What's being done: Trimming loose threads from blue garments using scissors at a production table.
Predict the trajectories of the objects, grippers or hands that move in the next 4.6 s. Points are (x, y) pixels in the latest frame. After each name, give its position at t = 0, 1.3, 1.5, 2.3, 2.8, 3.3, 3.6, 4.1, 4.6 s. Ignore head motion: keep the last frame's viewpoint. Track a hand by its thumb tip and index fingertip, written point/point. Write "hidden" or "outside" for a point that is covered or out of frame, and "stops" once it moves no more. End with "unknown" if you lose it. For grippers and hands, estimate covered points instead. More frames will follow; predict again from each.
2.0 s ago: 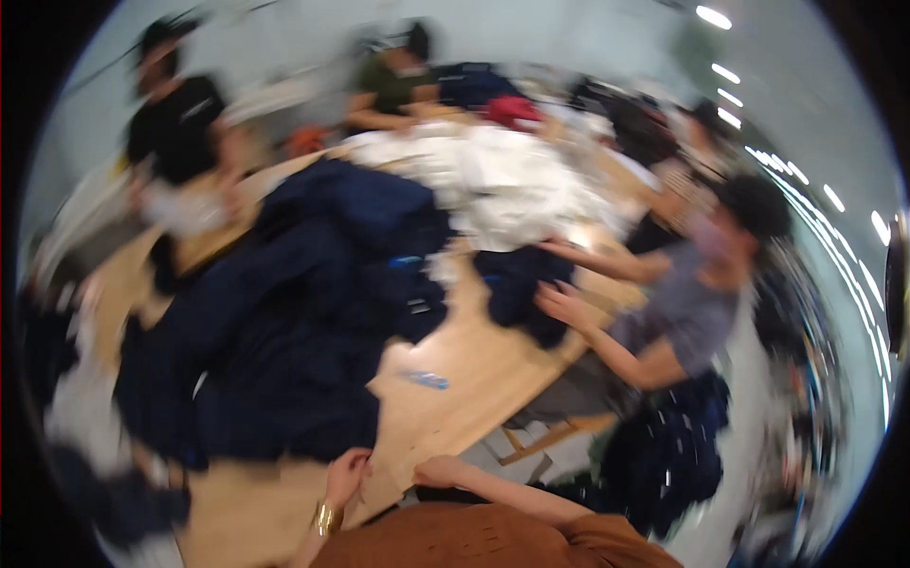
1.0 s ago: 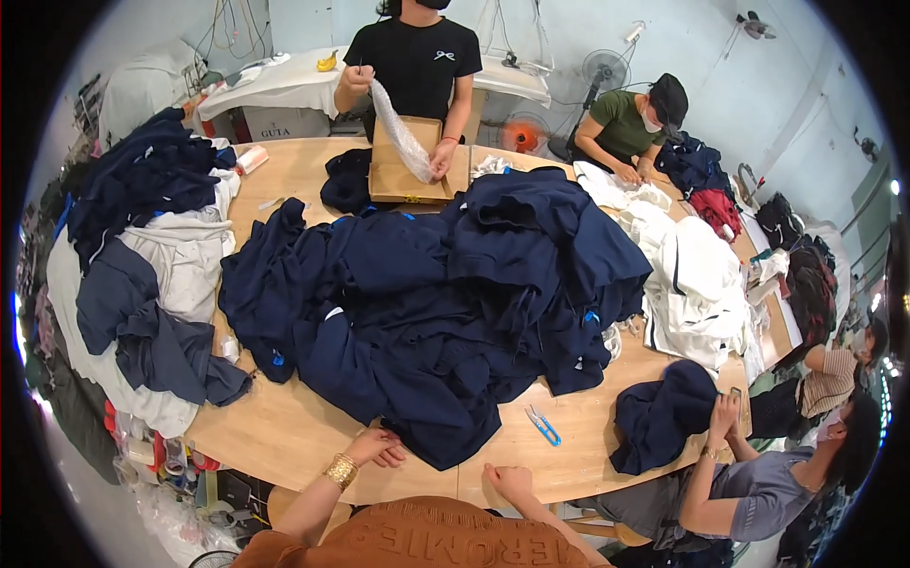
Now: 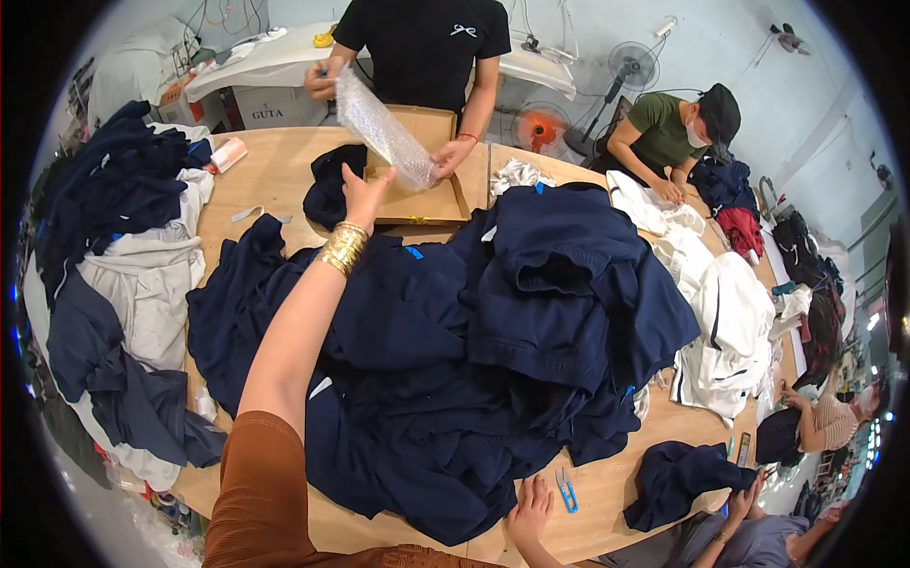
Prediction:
left hand: (396, 170)/(347, 166) (330, 168)/(338, 178) (330, 167)/(338, 177) (359, 291)/(358, 280) (347, 304)/(346, 293) (349, 303)/(346, 302) stops

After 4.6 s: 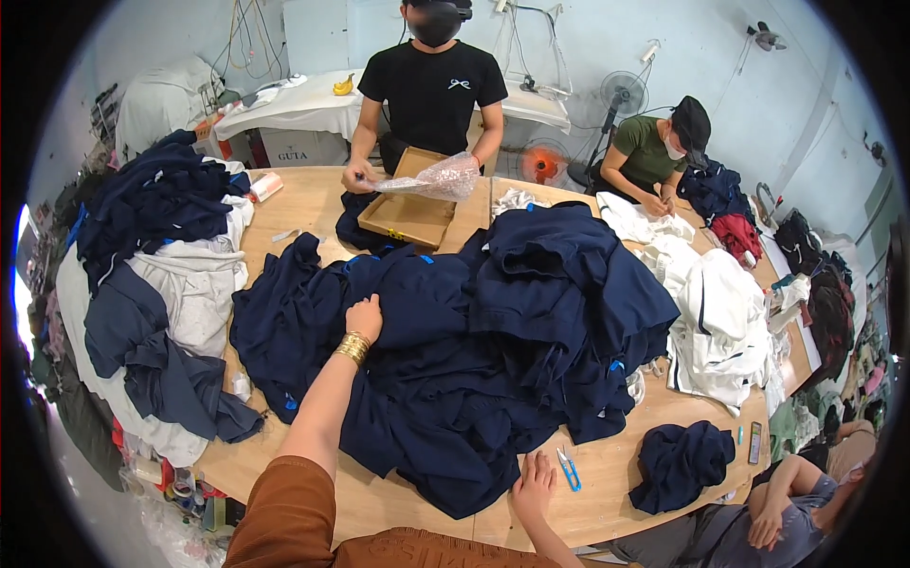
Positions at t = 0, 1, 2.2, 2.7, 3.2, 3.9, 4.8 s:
left hand: (374, 304)/(372, 303) (375, 305)/(373, 304) (372, 297)/(371, 297) (373, 278)/(376, 282) (417, 268)/(414, 269) (408, 295)/(408, 292) (412, 337)/(402, 312)

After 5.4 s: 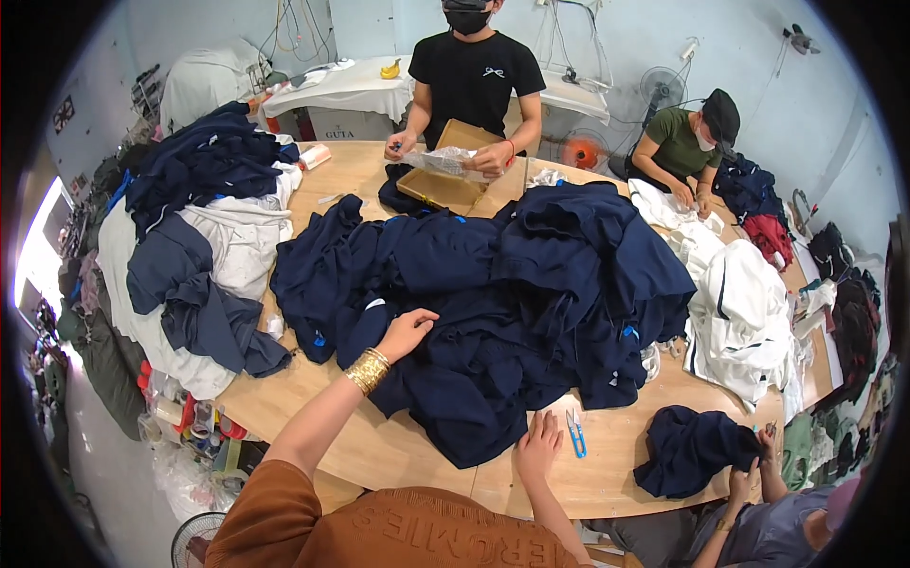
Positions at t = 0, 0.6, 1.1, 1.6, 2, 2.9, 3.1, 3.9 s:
spiral-bound booklet: (435, 163) (435, 163) (435, 255) (462, 312) (488, 333) (459, 347) stops
cardboard box with yellow tape: (448, 176) (448, 176) (448, 176) (448, 176) (448, 176) (448, 176) (448, 176) (389, 216)
left hand: (432, 323)/(435, 316) (404, 259)/(404, 255) (425, 276)/(425, 267) (442, 332)/(449, 318) (431, 353)/(428, 326) (385, 139)/(354, 131) (364, 149)/(358, 148) (352, 181)/(342, 174)
right hand: (528, 433)/(541, 412) (528, 432)/(540, 412) (533, 435)/(544, 415) (519, 347)/(514, 339) (536, 364)/(531, 365) (458, 404)/(459, 381) stops

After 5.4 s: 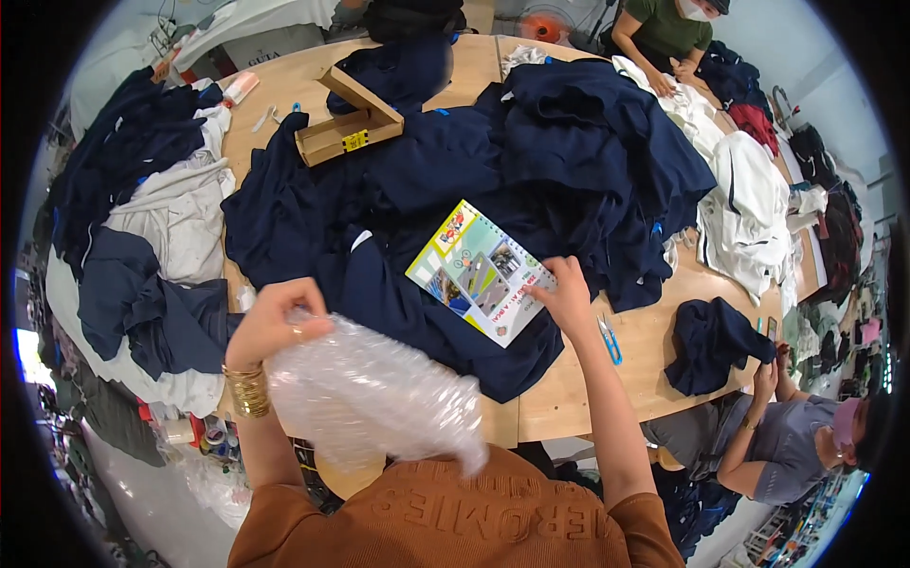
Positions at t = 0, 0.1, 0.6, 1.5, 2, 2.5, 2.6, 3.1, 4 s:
spiral-bound booklet: (479, 273) (482, 274) (592, 327) (642, 313) (615, 329) (621, 311) (623, 314) (624, 319) (631, 316)
clear bubble wrap bag: (373, 393) (430, 416) (725, 423) stops
left hand: (328, 324)/(324, 309) (375, 338)/(379, 312) (545, 367)/(562, 327) (613, 373)/(597, 377) (612, 376)/(599, 369) (565, 364)/(561, 358) (563, 366)/(560, 359) (559, 369)/(563, 366) (573, 380)/(572, 353)
right hand: (533, 291)/(546, 264) (539, 291)/(548, 277) (653, 297)/(635, 280) (646, 323)/(665, 281) (603, 364)/(622, 289) (687, 327)/(643, 291) (691, 326)/(645, 298) (694, 325)/(649, 306) (694, 333)/(644, 314)

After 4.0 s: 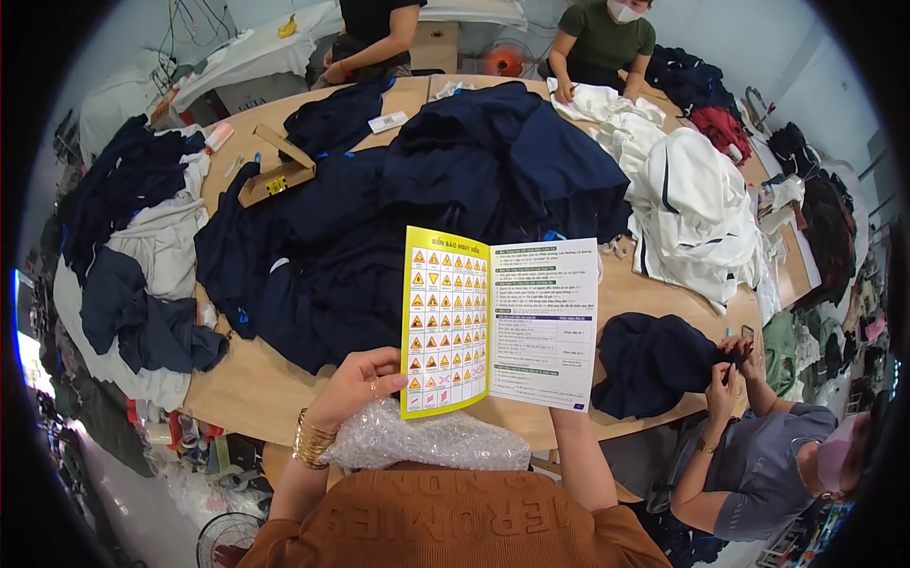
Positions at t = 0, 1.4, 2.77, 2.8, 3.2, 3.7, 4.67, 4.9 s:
spiral-bound booklet: (493, 324) (561, 317) (526, 316) (524, 315) (523, 314) (524, 304) (513, 290) (511, 296)
left hand: (407, 381)/(419, 357) (505, 409)/(495, 333) (453, 380)/(452, 335) (450, 381)/(451, 338) (445, 389)/(455, 361) (459, 386)/(449, 328) (414, 341)/(436, 296) (405, 343)/(431, 299)
right hand: (587, 341)/(530, 324) (586, 313)/(532, 283) (594, 323)/(551, 294) (592, 320)/(548, 295) (594, 321)/(547, 294) (597, 316)/(554, 288) (623, 240)/(566, 233) (624, 234)/(581, 246)

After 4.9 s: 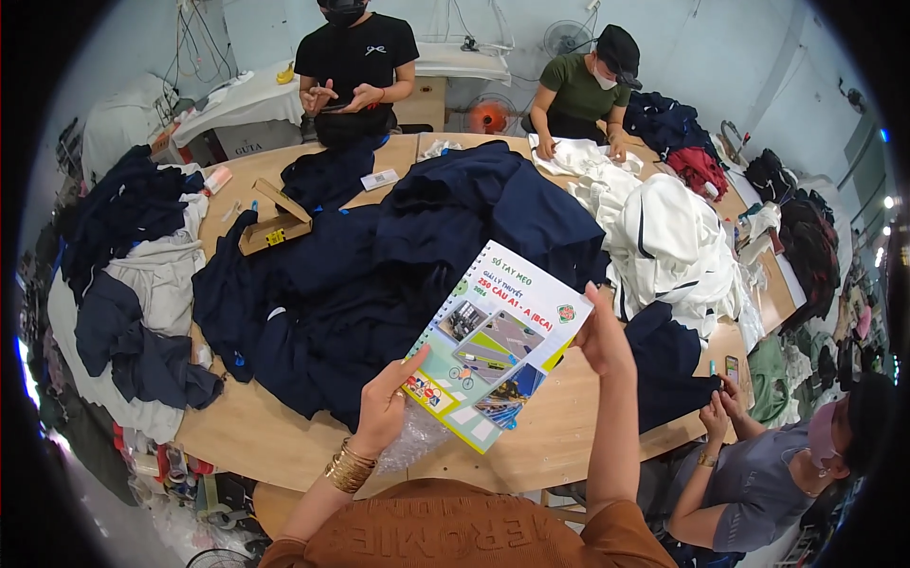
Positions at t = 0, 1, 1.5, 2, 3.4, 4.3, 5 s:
spiral-bound booklet: (493, 345) (532, 272) (552, 338) (562, 364) (559, 379) (558, 386) (559, 389)
left hand: (397, 389)/(421, 349) (396, 398)/(403, 386) (375, 397)/(381, 391) stops
right hand: (595, 284)/(557, 297) (598, 274)/(589, 262) (601, 283)/(586, 271) (598, 300)/(581, 289) (588, 310)/(570, 302) stops

